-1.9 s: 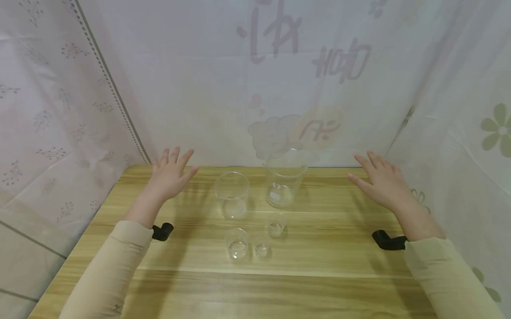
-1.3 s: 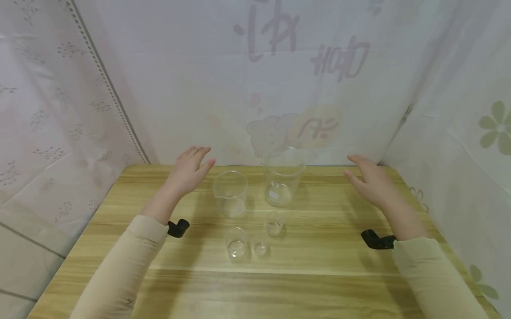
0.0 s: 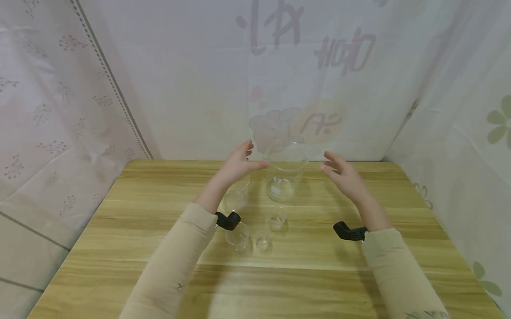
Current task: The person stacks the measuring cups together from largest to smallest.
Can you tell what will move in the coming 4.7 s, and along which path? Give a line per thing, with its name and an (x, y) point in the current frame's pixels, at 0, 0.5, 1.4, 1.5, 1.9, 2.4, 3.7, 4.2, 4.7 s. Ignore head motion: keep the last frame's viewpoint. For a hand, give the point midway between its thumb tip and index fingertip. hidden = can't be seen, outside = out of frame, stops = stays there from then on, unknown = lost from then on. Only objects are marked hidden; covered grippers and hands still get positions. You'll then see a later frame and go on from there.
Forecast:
largest clear glass beaker: (285, 171) (285, 171) (285, 169) (285, 169) (285, 170) (285, 169) (288, 161) (289, 162) (288, 168)
left hand: (269, 150) (278, 156) (289, 164) (289, 164) (287, 165) (287, 165) (290, 157) (291, 158) (289, 166)
right hand: (330, 159) (321, 161) (307, 162) (306, 162) (306, 163) (305, 163) (310, 153) (310, 154) (311, 161)

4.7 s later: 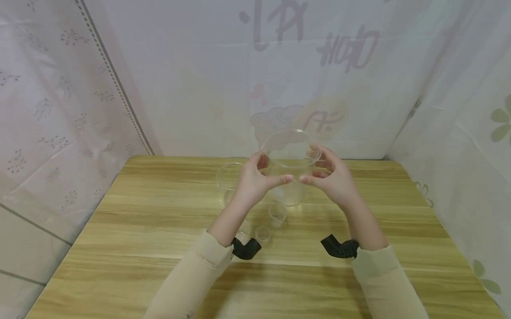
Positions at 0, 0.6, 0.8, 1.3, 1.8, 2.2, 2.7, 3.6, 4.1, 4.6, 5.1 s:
largest clear glass beaker: (290, 167) (294, 182) (295, 189) (300, 210) (300, 227) (299, 235) (298, 237) (294, 238) stops
left hand: (291, 166) (292, 184) (293, 192) (293, 209) (295, 231) (296, 241) (295, 244) (293, 244) stops
right hand: (313, 161) (318, 177) (320, 185) (328, 208) (328, 228) (327, 238) (325, 240) (321, 241) stops

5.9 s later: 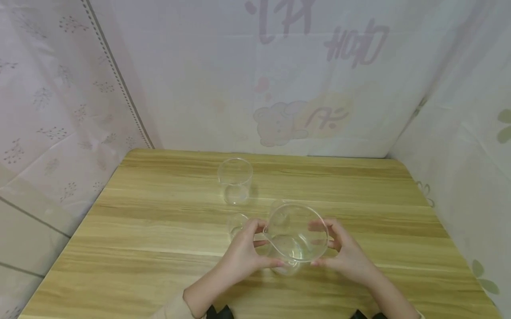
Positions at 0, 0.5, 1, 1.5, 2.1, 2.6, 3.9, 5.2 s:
left hand: (287, 244) (287, 242) (286, 242) (285, 239) (264, 232) (244, 212) (226, 183) (236, 178)
right hand: (320, 243) (320, 244) (320, 243) (322, 240) (325, 222) (316, 196) (280, 172) (258, 176)

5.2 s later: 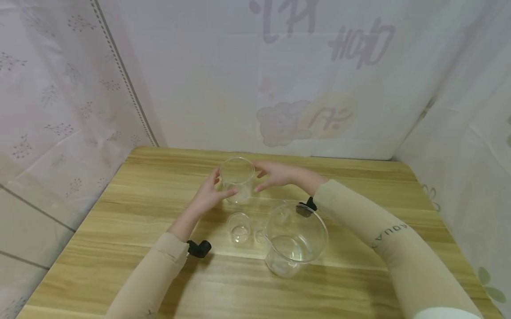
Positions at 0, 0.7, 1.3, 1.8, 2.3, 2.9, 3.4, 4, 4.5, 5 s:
second-largest clear glass beaker: (238, 180) (239, 180) (238, 177) (240, 175) (242, 171) (246, 166) (257, 163) (269, 162) (282, 163) (291, 167)
left hand: (238, 178) (242, 177) (240, 175) (241, 171) (243, 167) (247, 163) (256, 158) (268, 155) (277, 157) (285, 161)
right hand: (260, 176) (258, 175) (256, 172) (258, 166) (260, 164) (264, 162) (276, 161) (290, 160) (302, 161) (314, 167)

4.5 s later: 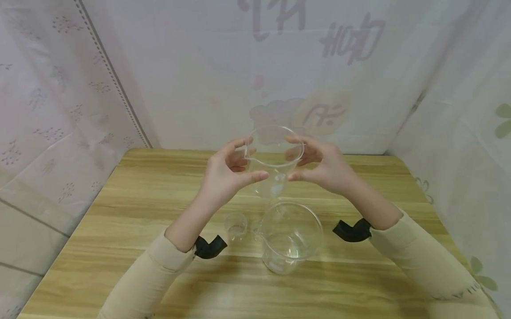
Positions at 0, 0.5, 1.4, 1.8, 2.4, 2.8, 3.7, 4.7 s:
second-largest clear glass beaker: (273, 162) (282, 166) (296, 189) (298, 201) (297, 214) (295, 217) (295, 222) (292, 227)
left hand: (270, 155) (277, 159) (288, 186) (289, 199) (289, 210) (289, 214) (290, 220) (288, 223)
right hand: (295, 159) (306, 164) (321, 192) (321, 204) (320, 217) (318, 221) stops

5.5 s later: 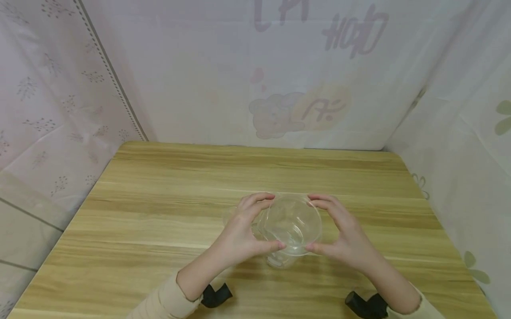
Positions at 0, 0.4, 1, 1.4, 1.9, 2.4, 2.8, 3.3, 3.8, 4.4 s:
left hand: (289, 223) (290, 224) (289, 226) (288, 225) (289, 223) (289, 221) (290, 221) (283, 214) (267, 198) (249, 193)
right hand: (314, 226) (313, 228) (315, 229) (316, 228) (315, 227) (310, 229) (309, 230) (318, 219) (332, 199) (344, 202)

